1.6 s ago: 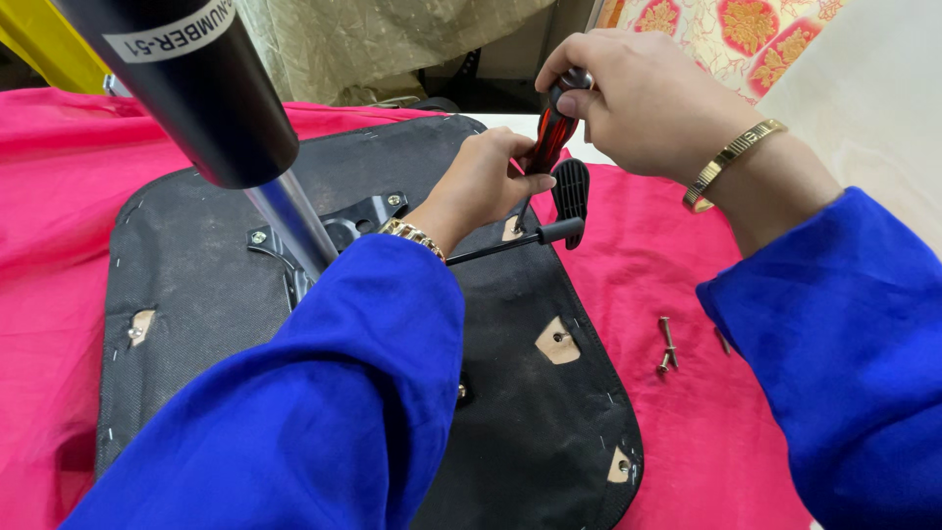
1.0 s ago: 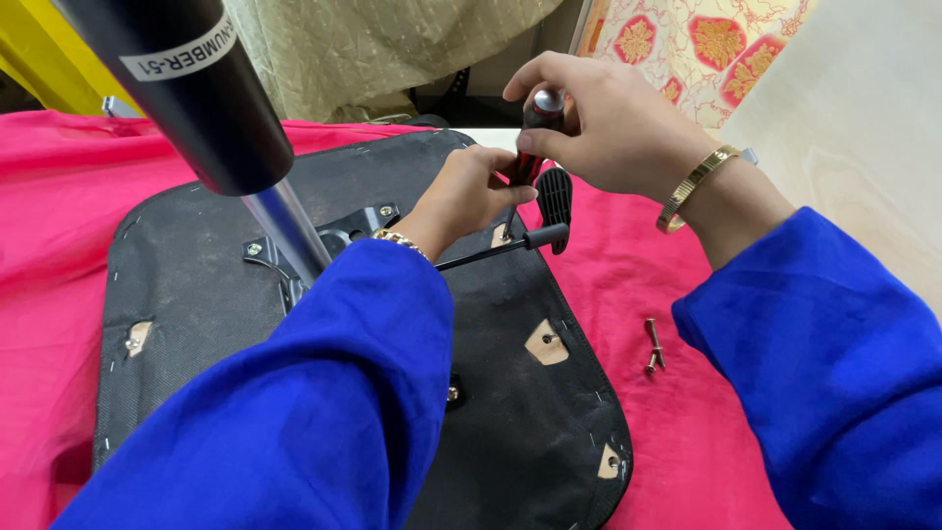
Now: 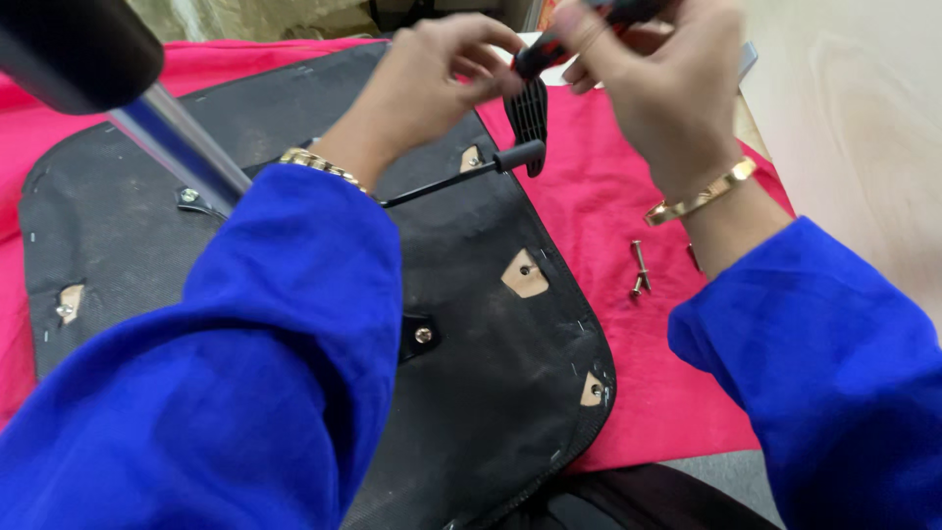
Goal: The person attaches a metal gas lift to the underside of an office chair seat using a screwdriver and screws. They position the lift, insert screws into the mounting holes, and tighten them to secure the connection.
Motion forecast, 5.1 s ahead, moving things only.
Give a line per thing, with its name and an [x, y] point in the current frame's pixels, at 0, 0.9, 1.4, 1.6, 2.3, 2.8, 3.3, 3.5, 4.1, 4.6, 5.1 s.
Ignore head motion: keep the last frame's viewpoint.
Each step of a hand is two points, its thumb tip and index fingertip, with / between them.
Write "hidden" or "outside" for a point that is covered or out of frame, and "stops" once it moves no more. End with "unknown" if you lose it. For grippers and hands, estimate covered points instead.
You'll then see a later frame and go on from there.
red and black screwdriver: [542, 56] [813, 187] [743, 218] [704, 221] [704, 221] [704, 221] [704, 221] [704, 221] [704, 221] [676, 213] [657, 214]
silver screw: [639, 256] [639, 256] [639, 256] [621, 251] [615, 210] [556, 217] [541, 260] stops
left hand: [507, 77]/[507, 48] [477, 147]/[450, 140] [506, 150]/[499, 145] [504, 219]/[501, 205] [516, 259]/[516, 238] [504, 263]/[497, 227] [496, 266]/[491, 224] [496, 264]/[493, 225] [550, 293]/[536, 252] [560, 273]/[544, 267] [556, 272]/[533, 267]
right hand: [581, 20]/[597, 17] [734, 201]/[759, 191] [632, 246]/[652, 245] [618, 263]/[638, 259] [626, 197]/[610, 189] [564, 218]/[559, 199] [542, 271]/[544, 255] [534, 275]/[561, 259] [532, 255]/[554, 256] [611, 265]/[643, 235] [640, 252]/[663, 210]

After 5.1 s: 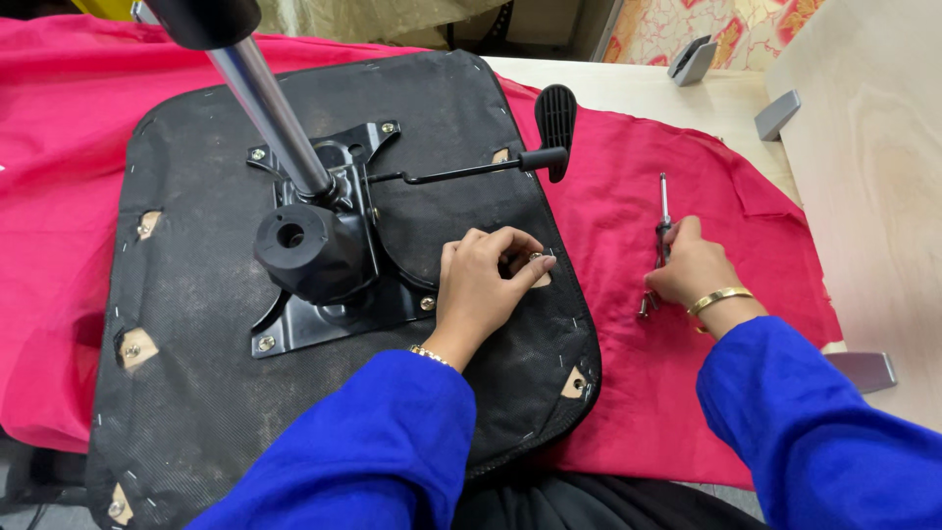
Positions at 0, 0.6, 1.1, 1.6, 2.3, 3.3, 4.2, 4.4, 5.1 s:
red and black screwdriver: [665, 233] [761, 176] [611, 200] [578, 177] [598, 171] [549, 177] [603, 174] [627, 164] [690, 129]
right hand: [651, 274]/[680, 238] [828, 138]/[816, 162] [679, 150]/[681, 155] [603, 117]/[623, 122] [650, 127]/[653, 96] [555, 151]/[589, 78] [582, 150]/[621, 82] [579, 142]/[608, 61] [642, 135]/[623, 62]

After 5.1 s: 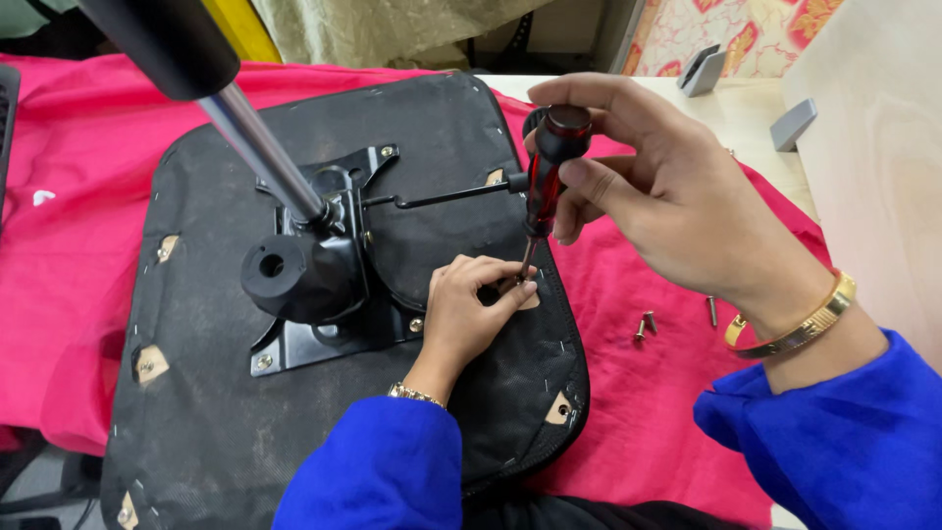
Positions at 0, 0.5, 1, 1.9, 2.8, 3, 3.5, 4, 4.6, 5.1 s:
red and black screwdriver: [543, 199] [532, 195] [512, 191] [502, 190] [513, 191] [514, 202] [515, 202] [508, 198] [521, 192] [527, 206]
left hand: [534, 289]/[528, 275] [528, 253]/[526, 167] [546, 221]/[526, 180] [540, 197]/[507, 162] [535, 195]/[529, 146] [537, 203]/[529, 153] [534, 204]/[527, 147] [541, 202]/[524, 138] [550, 204]/[534, 148] [550, 210]/[520, 174]
right hand: [570, 177]/[550, 107] [550, 155]/[544, 110] [508, 172]/[500, 132] [505, 171]/[503, 125] [516, 166]/[504, 134] [500, 178]/[521, 141] [500, 173]/[526, 135] [507, 163]/[519, 113] [536, 150]/[517, 119] [544, 157]/[537, 119]

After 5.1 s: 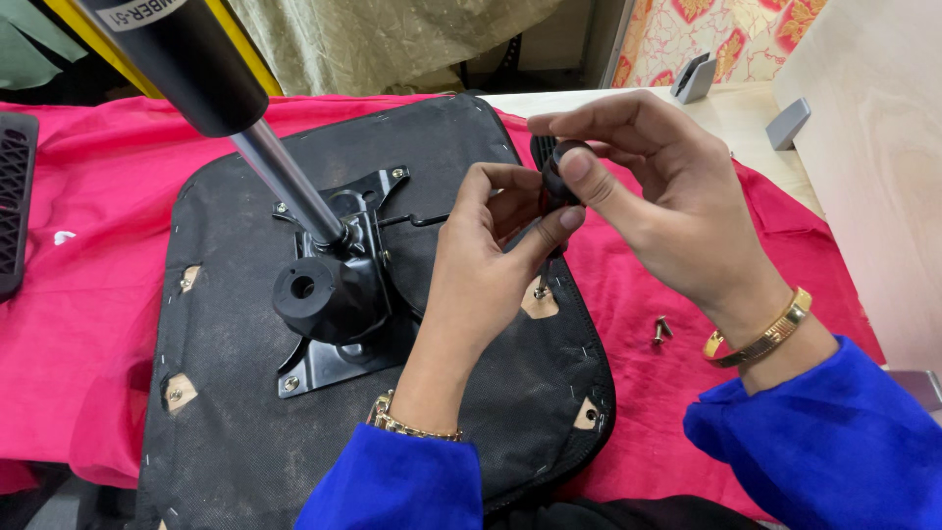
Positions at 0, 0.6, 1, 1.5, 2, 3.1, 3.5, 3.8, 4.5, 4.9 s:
red and black screwdriver: [555, 209] [563, 199] [555, 201] [550, 198] [539, 199] [525, 196] [521, 202] [537, 205] [550, 201] [556, 204]
left hand: [576, 212]/[541, 179] [582, 207]/[548, 172] [582, 207]/[549, 158] [573, 201]/[543, 150] [566, 206]/[533, 147] [558, 204]/[529, 160] [556, 204]/[535, 173] [573, 210]/[524, 123] [574, 215]/[547, 141] [581, 215]/[556, 153]
right hand: [575, 159]/[564, 123] [595, 160]/[580, 126] [565, 160]/[567, 124] [564, 156]/[558, 123] [549, 160]/[548, 124] [542, 168]/[521, 123] [538, 184]/[523, 137] [537, 174]/[552, 128] [562, 173]/[539, 138] [559, 163]/[544, 132]

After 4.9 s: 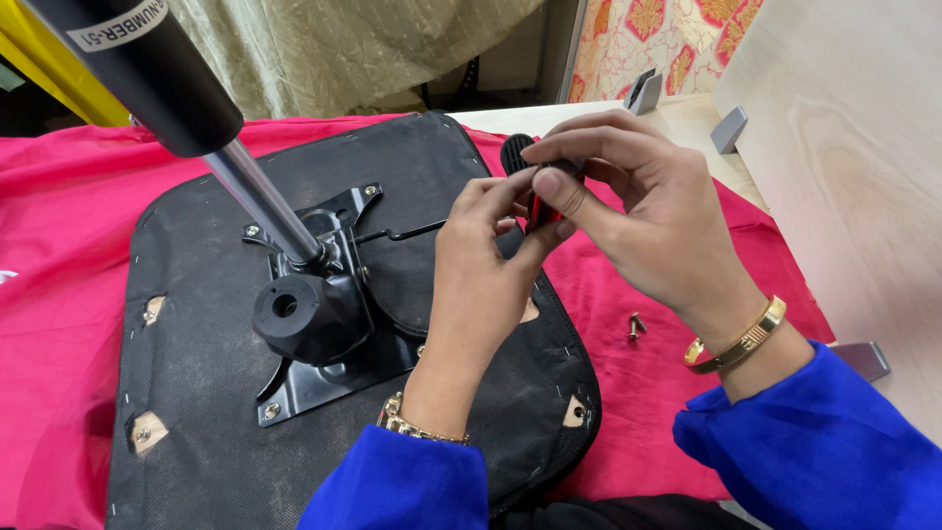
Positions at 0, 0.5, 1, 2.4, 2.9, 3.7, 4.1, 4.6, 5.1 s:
red and black screwdriver: [543, 215] [541, 222] [542, 216] [560, 207] [516, 224] [555, 210] [567, 228] [567, 227] [572, 221]
left hand: [567, 224]/[539, 167] [572, 217]/[537, 169] [572, 218]/[540, 177] [583, 215]/[552, 184] [554, 229]/[533, 186] [581, 204]/[548, 167] [599, 223]/[567, 172] [597, 221]/[571, 172] [606, 205]/[575, 173]
right hand: [547, 175]/[531, 147] [541, 184]/[550, 144] [537, 181]/[540, 148] [566, 173]/[551, 140] [537, 176]/[523, 152] [554, 175]/[546, 131] [578, 192]/[578, 151] [570, 204]/[577, 155] [580, 178]/[574, 145]

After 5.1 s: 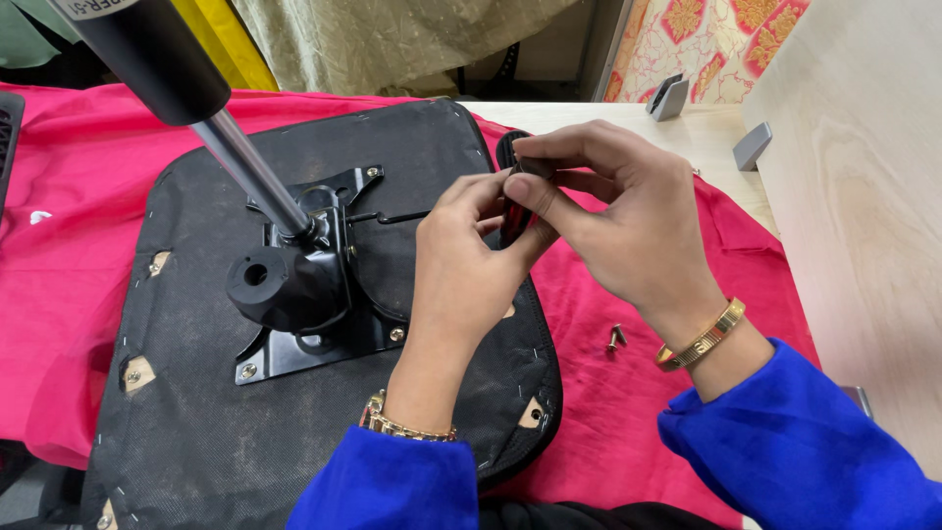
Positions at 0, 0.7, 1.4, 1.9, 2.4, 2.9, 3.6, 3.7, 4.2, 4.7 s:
left hand: [553, 209]/[530, 173] [534, 208]/[525, 184] [536, 214]/[530, 166] [537, 214]/[526, 176] [540, 219]/[521, 176] [539, 220]/[508, 195] [538, 216]/[522, 186] [543, 219]/[525, 190] [550, 217]/[538, 203] [546, 213]/[537, 195]
right hand: [518, 179]/[518, 146] [520, 185]/[501, 156] [502, 190]/[509, 144] [499, 185]/[508, 146] [507, 192]/[502, 154] [508, 187]/[485, 157] [523, 186]/[509, 142] [543, 187]/[514, 148] [528, 189]/[512, 147] [540, 182]/[508, 146]

